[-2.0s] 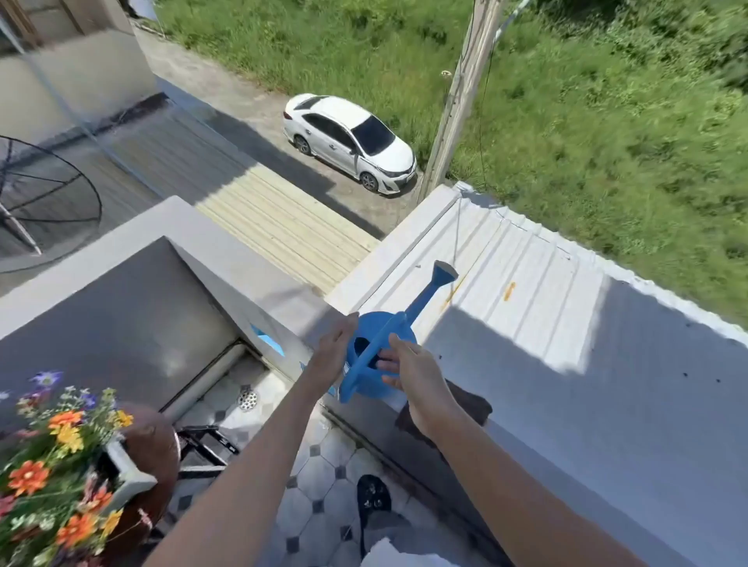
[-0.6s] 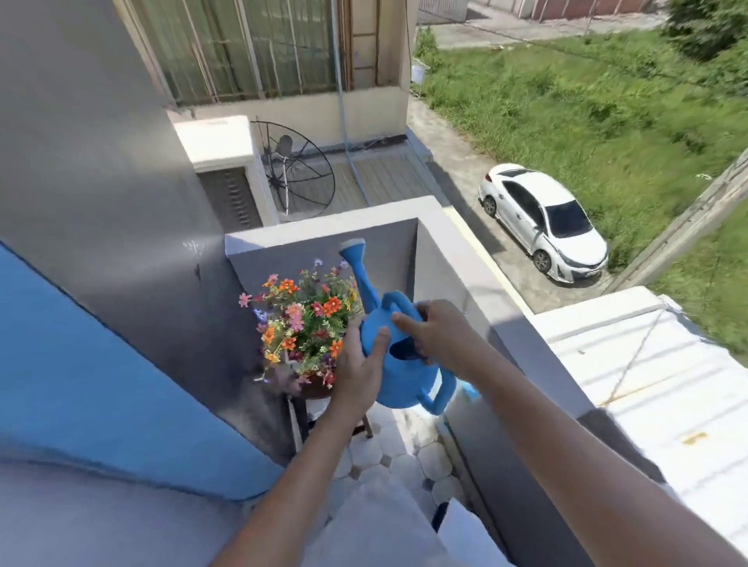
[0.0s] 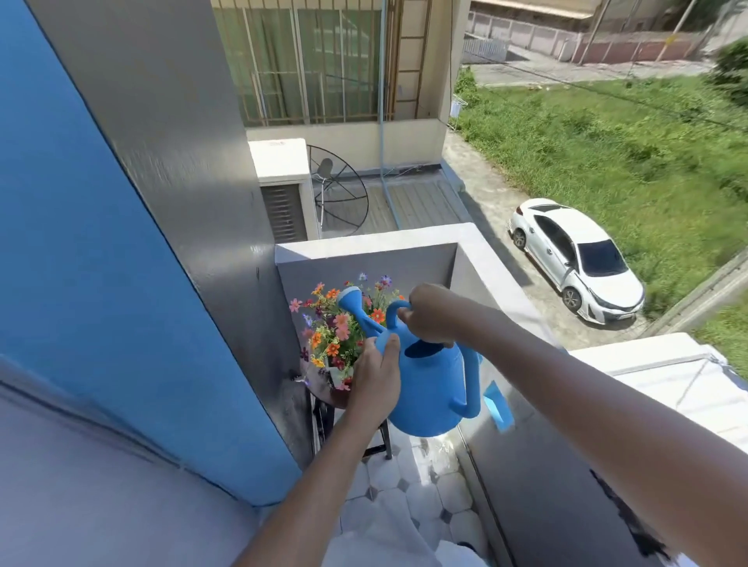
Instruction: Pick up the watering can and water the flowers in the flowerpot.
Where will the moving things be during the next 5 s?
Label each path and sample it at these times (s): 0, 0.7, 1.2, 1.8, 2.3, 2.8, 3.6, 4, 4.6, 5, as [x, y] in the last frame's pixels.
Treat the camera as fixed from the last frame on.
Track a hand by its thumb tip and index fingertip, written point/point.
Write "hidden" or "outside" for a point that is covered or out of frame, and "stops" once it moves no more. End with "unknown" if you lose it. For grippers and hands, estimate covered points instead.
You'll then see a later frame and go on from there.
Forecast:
blue watering can: [425, 380] [447, 377] [475, 375] [457, 388] [486, 432] [521, 428] [501, 409] [468, 414] [488, 381] [471, 359]
left hand: [395, 332]/[396, 345] [414, 324]/[412, 344] [447, 317]/[442, 336] [418, 340]/[414, 357] [446, 387]/[442, 407] [484, 380]/[478, 400] [459, 360]/[459, 381] [422, 369]/[423, 395] [453, 328]/[443, 351] [453, 310]/[444, 319]
right hand: [406, 312]/[419, 323] [428, 300]/[440, 313] [451, 293]/[469, 306] [425, 311]/[442, 320] [455, 358]/[456, 366] [501, 366]/[509, 366] [468, 331]/[491, 348] [422, 340]/[445, 344] [463, 303]/[480, 323] [472, 291]/[482, 311]

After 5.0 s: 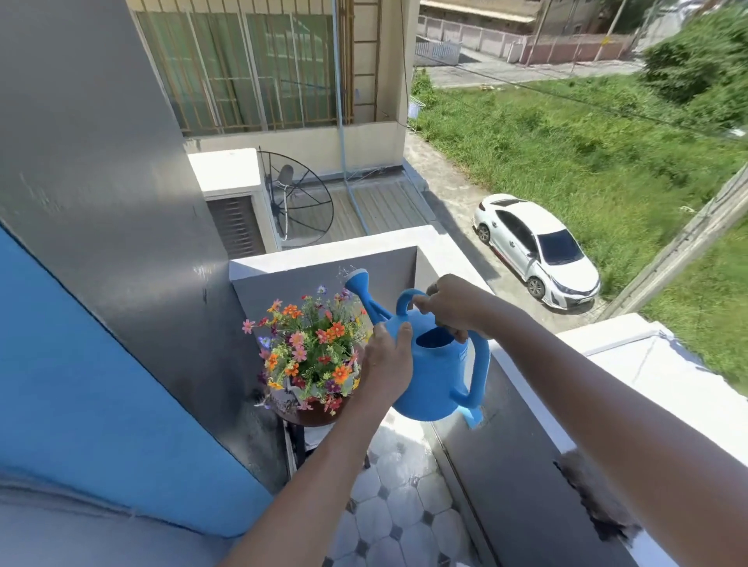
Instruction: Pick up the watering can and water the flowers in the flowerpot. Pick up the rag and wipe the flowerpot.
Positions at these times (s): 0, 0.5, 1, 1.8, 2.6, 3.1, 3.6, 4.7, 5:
blue watering can: [429, 368] [477, 348] [562, 348] [553, 366] stops
white flowerpot with colorful flowers: [310, 357] [310, 357] [310, 357] [310, 357] [310, 357] [310, 357] [310, 357] [297, 366] [294, 344]
dark brown rag: [598, 493] [598, 493] [598, 493] [598, 493] [586, 487] [475, 397] [400, 376] [393, 364] [379, 346]
left hand: [406, 322]/[399, 330] [477, 311]/[470, 310] [551, 318]/[556, 330] [599, 305]/[592, 301] [600, 467]/[594, 465] [487, 372]/[506, 367] [397, 368]/[402, 349] [344, 369]/[354, 364] [328, 349]/[335, 351]
right hand: [422, 300]/[435, 320] [502, 302]/[493, 318] [577, 326]/[561, 325] [621, 368]/[613, 371] [603, 488]/[630, 513] [491, 381]/[469, 384] [419, 343]/[390, 355] [393, 340]/[389, 341] [386, 327]/[379, 330]

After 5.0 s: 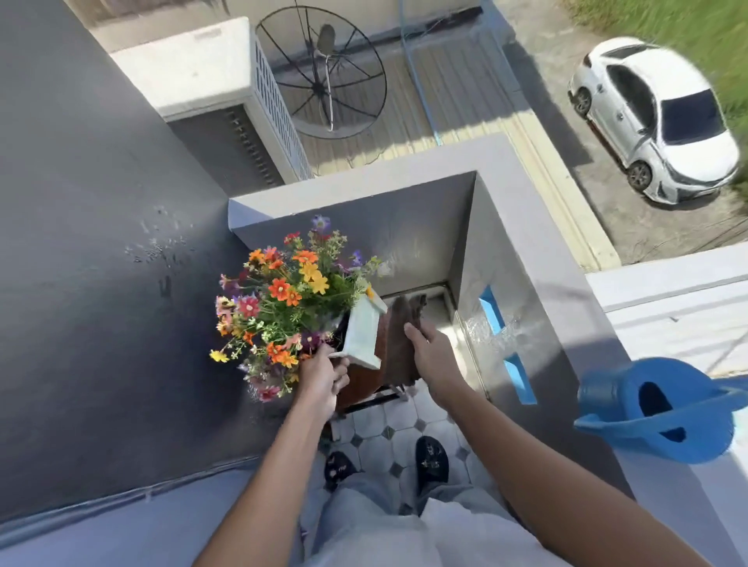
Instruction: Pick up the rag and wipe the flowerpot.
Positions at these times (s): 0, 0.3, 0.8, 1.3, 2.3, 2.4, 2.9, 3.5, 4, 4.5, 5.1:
white flowerpot with colorful flowers: [306, 313] [310, 284] [300, 255] [297, 239] [301, 225] [302, 217] [294, 215] [295, 210] [288, 205] [326, 193] [353, 181]
dark brown rag: [402, 339] [399, 289] [406, 277] [398, 289] [425, 244] [426, 246] [391, 283] [390, 280] [398, 226] [451, 246] [435, 244]
left hand: [331, 351]/[338, 355] [335, 337]/[345, 345] [339, 320]/[345, 327] [331, 299]/[340, 307] [340, 295]/[352, 305] [338, 295]/[350, 307] [335, 283]/[340, 294] [336, 282]/[346, 290] [324, 285]/[337, 295] [276, 269]/[278, 294] [328, 284]/[337, 308]
right hand: [409, 327]/[398, 333] [403, 268]/[396, 280] [399, 273]/[397, 275] [396, 293]/[388, 291] [427, 238]/[423, 247] [432, 240]/[431, 251] [393, 279]/[385, 268] [388, 280]/[381, 272] [403, 206]/[390, 201] [432, 219]/[434, 220] [422, 231]/[430, 224]

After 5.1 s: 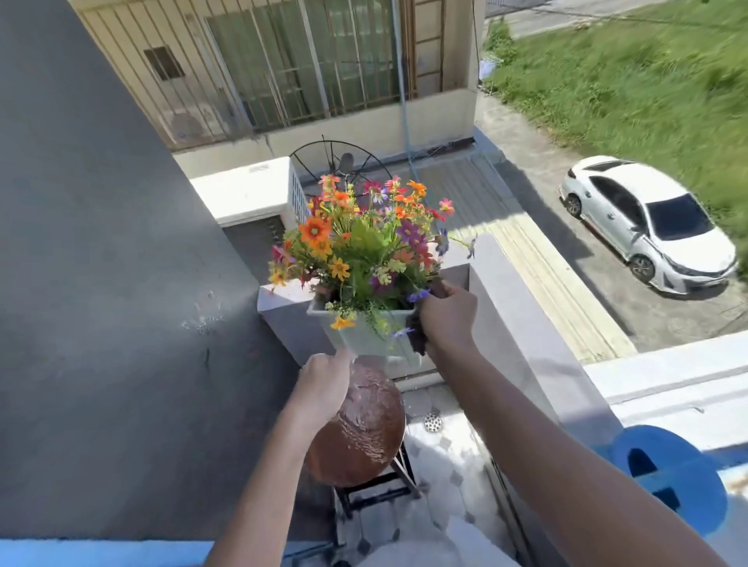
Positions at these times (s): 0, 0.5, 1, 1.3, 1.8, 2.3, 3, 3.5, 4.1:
white flowerpot with colorful flowers: [365, 271] [320, 276] [305, 268] [306, 267] [316, 266] [300, 259] [304, 255] [315, 248] [354, 271]
dark brown rag: [425, 316] [375, 331] [401, 292] [376, 337] [408, 298] [384, 337] [388, 317] [411, 271] [444, 305]
left hand: [343, 348]/[350, 370] [347, 340]/[365, 345] [340, 336]/[339, 340] [332, 335]/[339, 337] [348, 347]/[355, 347] [338, 323]/[344, 327] [342, 327]/[348, 331] [344, 327]/[353, 338] [313, 325]/[326, 344]
right hand: [416, 307]/[421, 301] [368, 317]/[366, 319] [396, 302]/[394, 287] [379, 326]/[369, 323] [414, 296]/[408, 295] [385, 338]/[378, 320] [381, 312]/[383, 288] [415, 243]/[411, 266] [420, 281]/[429, 284]

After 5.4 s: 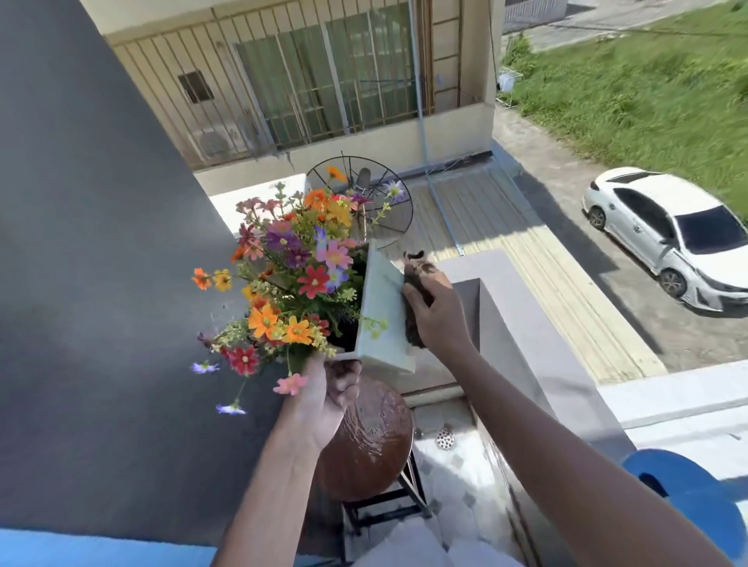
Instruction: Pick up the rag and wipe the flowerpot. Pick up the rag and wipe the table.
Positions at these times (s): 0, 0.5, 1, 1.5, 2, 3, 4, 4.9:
white flowerpot with colorful flowers: [318, 292] [311, 290] [327, 294] [282, 304] [278, 279] [269, 319] [269, 314] [273, 321]
dark brown rag: [415, 298] [375, 349] [415, 326] [344, 339] [329, 404] [339, 423] [352, 373] [347, 397]
left hand: [340, 356]/[344, 359] [339, 349]/[349, 356] [342, 357]/[354, 360] [297, 372]/[301, 373] [284, 335]/[296, 334] [284, 347]/[291, 350] [278, 330]/[289, 334] [285, 339]/[290, 342]
right hand: [408, 288]/[405, 282] [376, 316]/[361, 311] [409, 329]/[403, 323] [341, 333]/[330, 338] [331, 398]/[316, 392] [356, 437]/[339, 426] [367, 387]/[353, 375] [351, 420]/[343, 406]

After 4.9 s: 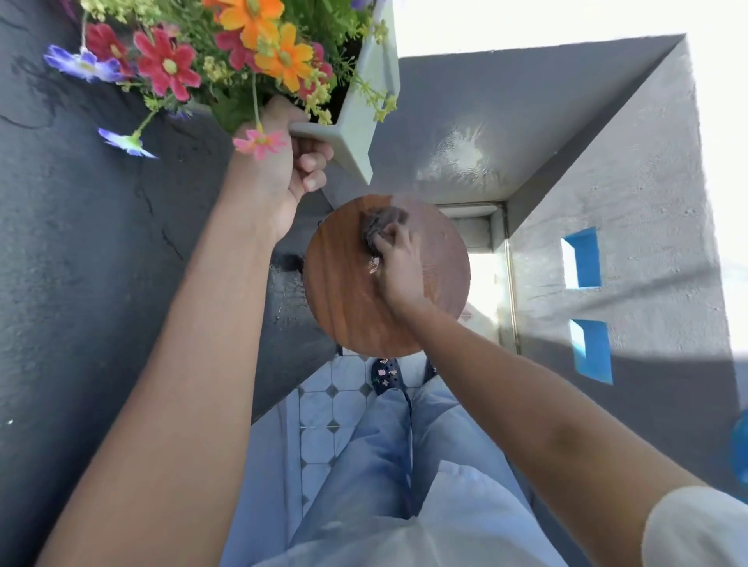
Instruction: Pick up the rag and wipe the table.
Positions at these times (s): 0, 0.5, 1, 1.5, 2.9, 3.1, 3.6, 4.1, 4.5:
white flowerpot with colorful flowers: [263, 64] [272, 66] [284, 55] [281, 57] [266, 63] [260, 66] [258, 60] [260, 54] [259, 53]
dark brown rag: [382, 228] [437, 245] [358, 334] [448, 261] [389, 292] [424, 211] [403, 192] [333, 222] [360, 325]
left hand: [295, 121]/[310, 133] [305, 138]/[327, 149] [313, 131]/[333, 146] [314, 133]/[331, 144] [299, 106]/[313, 115] [297, 108]/[312, 115] [289, 95]/[304, 98] [293, 100]/[304, 106] [298, 125]/[311, 133]
right hand: [387, 263]/[374, 240] [454, 276]/[443, 253] [388, 362]/[366, 337] [454, 272]/[455, 253] [396, 314]/[388, 292] [421, 230]/[422, 209] [406, 215]/[400, 194] [355, 237]/[333, 216] [368, 345]/[352, 336]

